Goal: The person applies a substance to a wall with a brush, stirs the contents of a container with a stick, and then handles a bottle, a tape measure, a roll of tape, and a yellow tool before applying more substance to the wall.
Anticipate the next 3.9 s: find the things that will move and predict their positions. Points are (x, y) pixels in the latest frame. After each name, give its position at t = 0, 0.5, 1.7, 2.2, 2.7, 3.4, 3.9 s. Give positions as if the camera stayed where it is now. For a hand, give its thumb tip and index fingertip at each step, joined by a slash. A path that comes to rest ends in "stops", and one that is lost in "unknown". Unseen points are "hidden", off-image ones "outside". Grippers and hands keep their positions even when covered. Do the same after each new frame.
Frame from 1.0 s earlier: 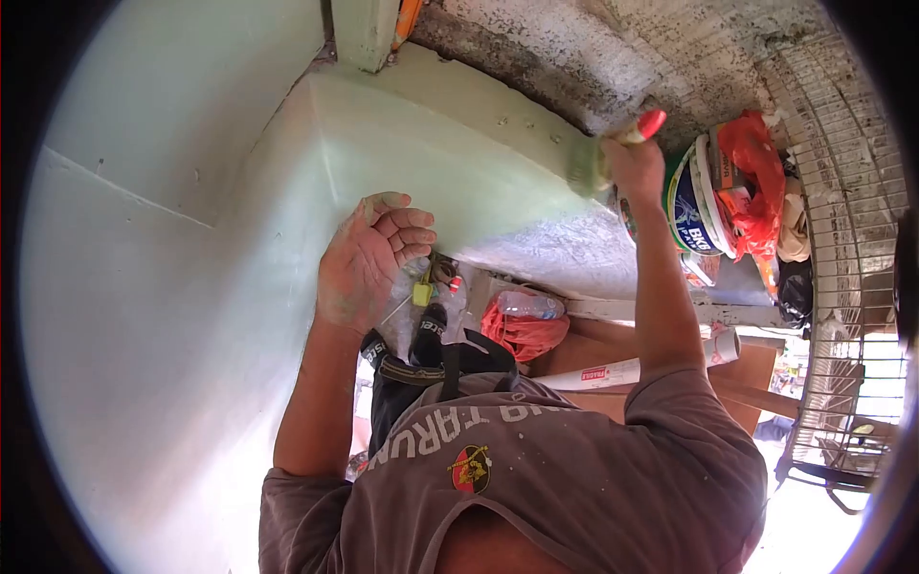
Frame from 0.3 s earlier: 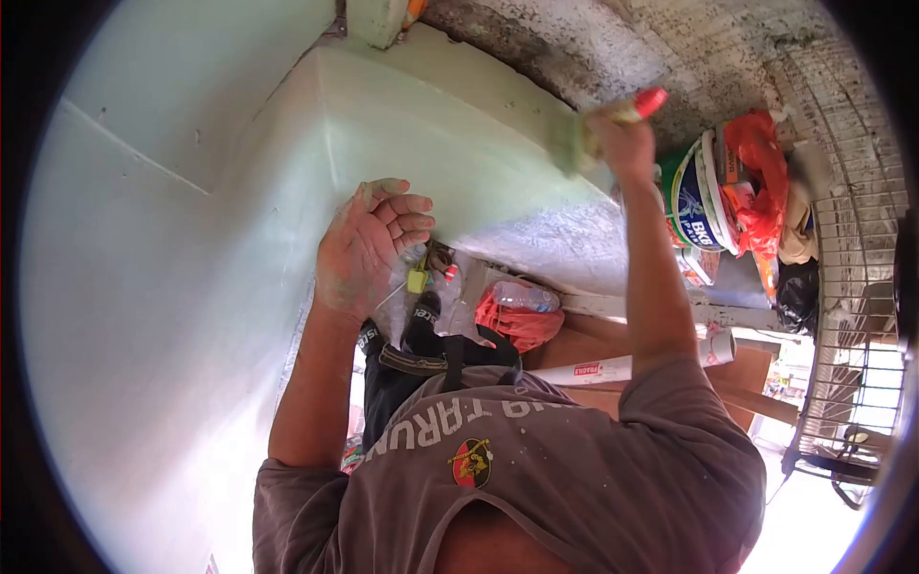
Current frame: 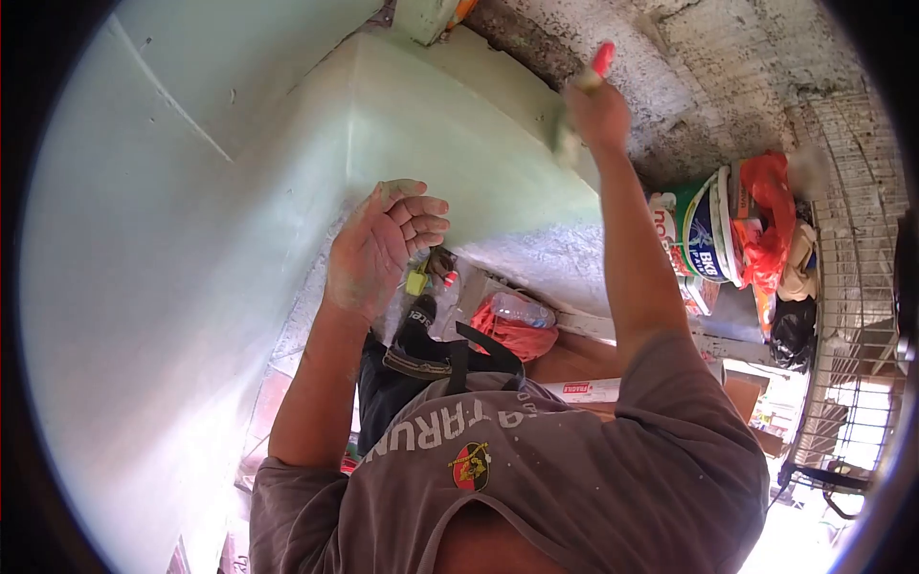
paintbrush with red-tipped handle: (582, 103) (609, 122) (559, 72) (549, 34) (641, 148) (543, 41) (524, 37)
left hand: (371, 187)/(423, 187) (381, 178)/(429, 181) (374, 188)/(424, 190) (389, 193)/(441, 196) (396, 180)/(438, 186) (356, 210)/(400, 203) (353, 222)/(398, 214)
right hand: (574, 84)/(581, 96) (601, 110)/(600, 111) (552, 58)/(561, 70) (542, 29)/(547, 40) (628, 140)/(632, 134) (522, 29)/(533, 29) (516, 23)/(533, 26)

